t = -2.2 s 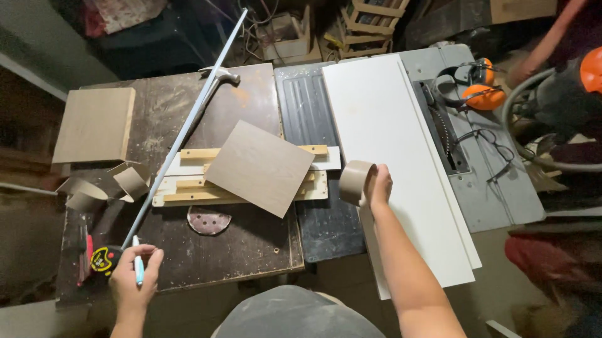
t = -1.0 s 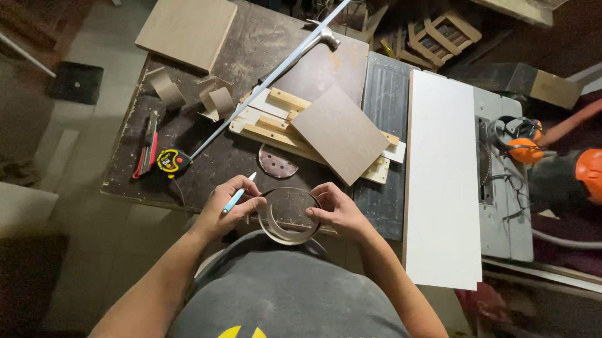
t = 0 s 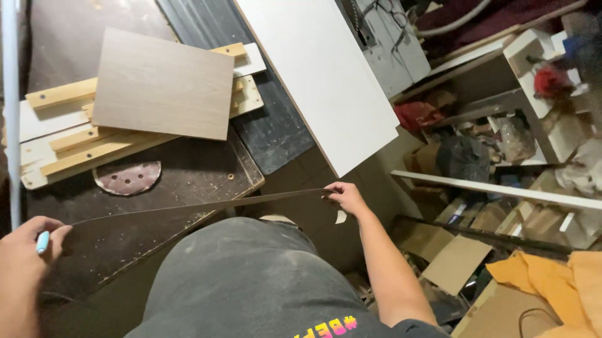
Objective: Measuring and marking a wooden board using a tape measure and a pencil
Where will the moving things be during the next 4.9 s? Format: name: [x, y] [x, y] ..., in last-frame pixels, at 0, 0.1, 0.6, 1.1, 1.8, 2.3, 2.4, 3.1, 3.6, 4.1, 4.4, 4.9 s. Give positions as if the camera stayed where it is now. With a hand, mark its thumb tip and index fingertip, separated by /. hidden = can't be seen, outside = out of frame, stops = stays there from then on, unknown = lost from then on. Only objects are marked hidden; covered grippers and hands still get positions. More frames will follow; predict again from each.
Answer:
beige edge banding strip: [202, 207] [220, 200] [261, 173] [273, 183] [264, 188] [292, 160] [298, 155] [306, 177] [305, 178] [301, 176] [302, 171] [308, 168]
white and light blue pen: [43, 241] [69, 223] [136, 188] [147, 205] [156, 189] [161, 178] [174, 173] [173, 190] [174, 187] [153, 197] [164, 181] [177, 167]
long white laminated board: [315, 61] [315, 61] [315, 61] [315, 61] [329, 82] [350, 79] [348, 77] [345, 79] [345, 79] [345, 79] [345, 79] [337, 81]
left hand: [67, 228]/[64, 232] [91, 215]/[85, 219] [151, 185]/[139, 187] [165, 202]/[152, 209] unknown
right hand: [326, 196]/[324, 191] [338, 191]/[342, 192] [377, 162]/[380, 162] [387, 153]/[393, 147] [383, 163]/[382, 146] [396, 137]/[402, 125] [400, 131]/[404, 119] [403, 153]/[402, 152] [404, 155]/[403, 154] [403, 155]/[402, 153] [398, 143]/[397, 137] [399, 127]/[397, 119]

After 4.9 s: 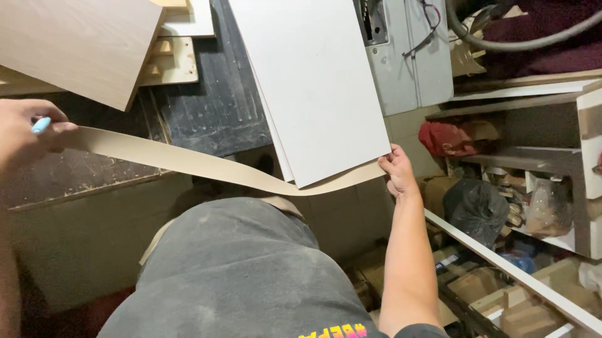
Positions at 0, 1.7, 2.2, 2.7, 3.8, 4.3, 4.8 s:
beige edge banding strip: [230, 172] [226, 183] [186, 171] [156, 185] [144, 160] [161, 151] [194, 146]
white and light blue pen: [41, 125] [23, 160] [4, 140] outside [221, 142] [241, 117] [257, 115]
long white laminated board: [310, 75] [310, 82] [310, 82] [310, 82] [294, 36] [295, 39] [302, 33]
left hand: [77, 125]/[71, 131] [65, 165]/[58, 162] unknown
right hand: [378, 156]/[382, 144] [386, 167]/[386, 164] [321, 193]/[327, 188] [285, 201]/[286, 193] [294, 168]/[287, 175] [289, 170]/[287, 179] [301, 168]/[301, 177]

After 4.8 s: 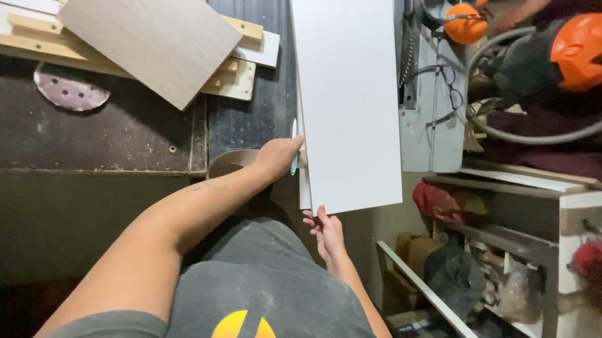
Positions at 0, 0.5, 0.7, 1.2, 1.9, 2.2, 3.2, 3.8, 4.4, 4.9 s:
beige edge banding strip: [230, 161] [260, 163] [212, 166] [145, 168] [131, 162] [94, 154] [49, 155] [69, 154] [45, 146] [31, 140]
white and light blue pen: [294, 148] [237, 134] [168, 156] [28, 137] outside outside outside outside outside outside
long white laminated board: [348, 89] [347, 64] stops
left hand: [297, 152]/[297, 147] [239, 161]/[243, 152] [168, 166]/[172, 161] [33, 147]/[29, 141] [0, 173]/outside outside outside outside outside outside
right hand: [319, 205]/[316, 212] [295, 215]/[294, 226] [245, 199]/[247, 194] [97, 193]/[96, 183] [79, 181]/[61, 158] [50, 164]/[37, 155] outside outside outside outside

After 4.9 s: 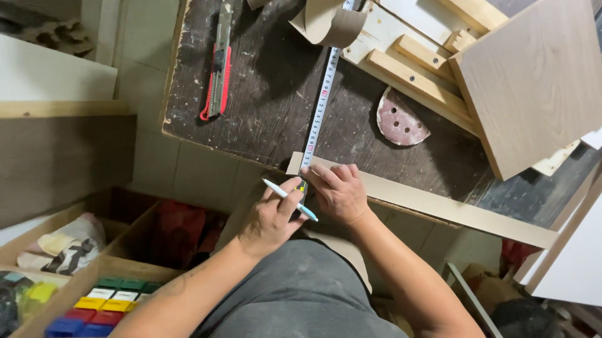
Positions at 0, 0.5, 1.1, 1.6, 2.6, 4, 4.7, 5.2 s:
white and light blue pen: [290, 200] [286, 200] [279, 200] [281, 202] [257, 187] [266, 170] [266, 172] [271, 182]
black and yellow tape measure: [299, 191] [298, 194] [294, 193] [294, 192] [284, 191] [286, 194] stops
left hand: [304, 213]/[303, 193] [299, 210]/[301, 193] [290, 209]/[295, 187] [291, 209]/[295, 191] [288, 196]/[274, 184] [291, 161]/[285, 162] [290, 160]/[285, 163] [294, 178]/[293, 174]

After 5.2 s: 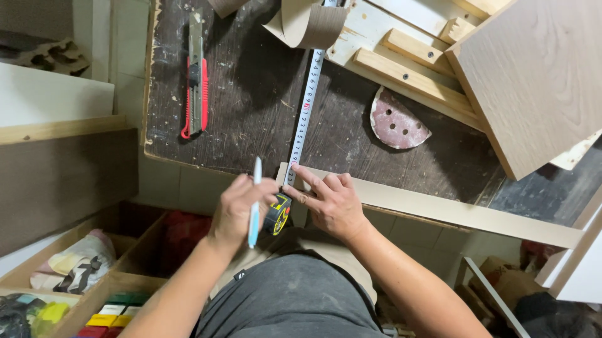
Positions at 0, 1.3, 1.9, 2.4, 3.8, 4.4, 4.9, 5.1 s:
beige edge banding strip: [425, 206] [468, 224] [498, 224] [486, 222] [490, 224] [483, 220] [491, 232] [494, 235]
white and light blue pen: [255, 203] [332, 242] [391, 240] [383, 231] [477, 124] [477, 196] [319, 302] [306, 285]
black and yellow tape measure: [277, 214] [340, 220] [395, 235] [397, 230] [374, 233] [368, 233] [381, 246] [378, 239]
small wood-grain board: [531, 83] [531, 83] [531, 83] [531, 83] [542, 71] [582, 121] [413, 240] [392, 226]
left hand: [279, 198]/[280, 191] [338, 237]/[348, 224] [392, 236]/[391, 245] [401, 236]/[381, 235] [506, 130]/[477, 123] [511, 171]/[476, 182] [353, 273]/[331, 299] [338, 257]/[319, 286]
right hand: [313, 196]/[284, 187] [354, 194]/[354, 169] [416, 213]/[422, 187] [405, 216]/[407, 214] [404, 222]/[405, 207] [386, 218]/[392, 212] [394, 221]/[399, 212] [396, 219]/[395, 207]

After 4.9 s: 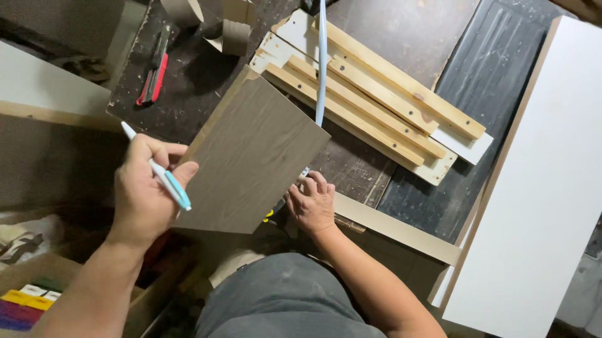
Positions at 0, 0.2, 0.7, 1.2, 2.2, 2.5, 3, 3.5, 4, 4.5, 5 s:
beige edge banding strip: [362, 215] [359, 213] [349, 208] [349, 208] [340, 204] [339, 203] [341, 200] [343, 200] [347, 200] stops
white and light blue pen: [156, 167] [151, 154] [115, 147] [147, 173] [145, 120] [166, 135] [261, 206] [263, 214] [284, 223] [292, 216] [292, 219]
black and yellow tape measure: [272, 215] [267, 203] [265, 201] [266, 202] [265, 202] [266, 203] [275, 207] [282, 206] [292, 206] [297, 202] [298, 203]
small wood-grain board: [246, 155] [233, 142] [201, 131] [218, 146] [204, 125] stops
left hand: [194, 165]/[165, 167] [187, 153]/[158, 155] [151, 144]/[126, 148] [179, 168]/[156, 176] [168, 119]/[149, 121] [202, 135]/[180, 136] [281, 223]/[273, 195] [289, 218]/[276, 200] [297, 218]/[298, 210] [302, 214]/[305, 202] [291, 213]/[304, 209]
right hand: [287, 195]/[291, 188] [286, 191]/[283, 177] [285, 190]/[282, 176] [286, 192]/[281, 179] [285, 191]/[279, 178] [285, 191]/[286, 179] [292, 195]/[294, 187] [301, 197]/[297, 186] [307, 203]/[296, 190] [308, 203]/[300, 188] [306, 201]/[302, 186]

